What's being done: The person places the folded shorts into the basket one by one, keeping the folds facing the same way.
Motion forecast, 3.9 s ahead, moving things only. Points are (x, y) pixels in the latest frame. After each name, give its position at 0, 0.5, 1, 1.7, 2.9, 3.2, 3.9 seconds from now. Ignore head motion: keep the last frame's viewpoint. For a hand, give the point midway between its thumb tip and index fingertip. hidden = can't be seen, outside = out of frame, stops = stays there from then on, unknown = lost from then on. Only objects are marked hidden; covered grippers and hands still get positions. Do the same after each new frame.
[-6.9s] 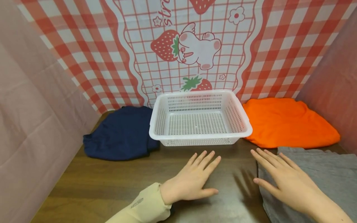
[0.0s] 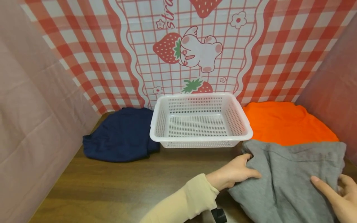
folded gray shorts: (291, 184) (288, 182) (289, 178) (276, 164) (244, 139) (236, 135) (225, 129)
left hand: (260, 164) (258, 162) (258, 158) (247, 145) (219, 122) (213, 119) (204, 113)
right hand: (321, 172) (320, 168) (325, 163) (309, 149) (271, 122) (262, 117) (248, 110)

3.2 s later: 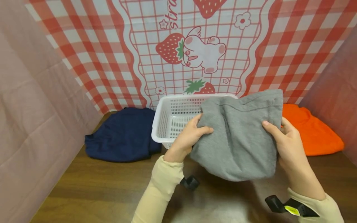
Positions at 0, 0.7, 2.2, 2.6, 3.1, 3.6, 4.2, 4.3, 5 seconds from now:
folded gray shorts: (239, 137) (230, 131) (205, 108) (202, 113) (201, 118) (201, 121) stops
left hand: (216, 120) (206, 115) (186, 99) (184, 104) (183, 111) (181, 114) (180, 124) (181, 123) (191, 128)
right hand: (266, 119) (251, 112) (227, 93) (224, 100) (223, 108) (223, 114) stops

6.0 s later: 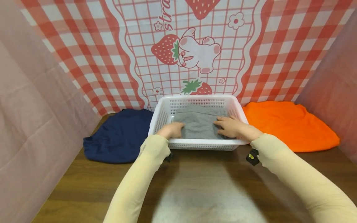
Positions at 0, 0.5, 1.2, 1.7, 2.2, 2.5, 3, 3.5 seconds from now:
left hand: (187, 128) (209, 127) (244, 149) (256, 161) (262, 159) (261, 152) (264, 146) (265, 144)
right hand: (218, 126) (229, 120) (253, 122) (269, 125) (287, 130) (303, 126) (312, 126) (314, 134)

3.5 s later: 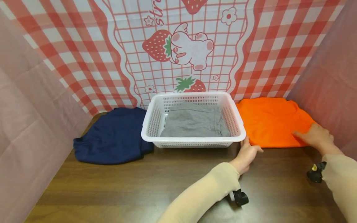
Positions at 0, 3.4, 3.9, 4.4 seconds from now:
folded orange shorts: (277, 123) (290, 150) (290, 150) (295, 152)
left hand: (258, 141) (268, 155) (271, 157) (276, 153)

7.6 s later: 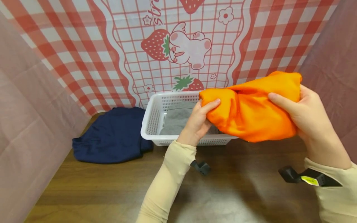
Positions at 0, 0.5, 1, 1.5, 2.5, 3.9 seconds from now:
folded orange shorts: (253, 108) (232, 102) (213, 97) (200, 94) (191, 87) (195, 113)
left hand: (223, 98) (201, 88) (184, 84) (174, 80) (171, 78) (169, 112)
right hand: (275, 91) (260, 89) (242, 86) (227, 82) (215, 76) (218, 101)

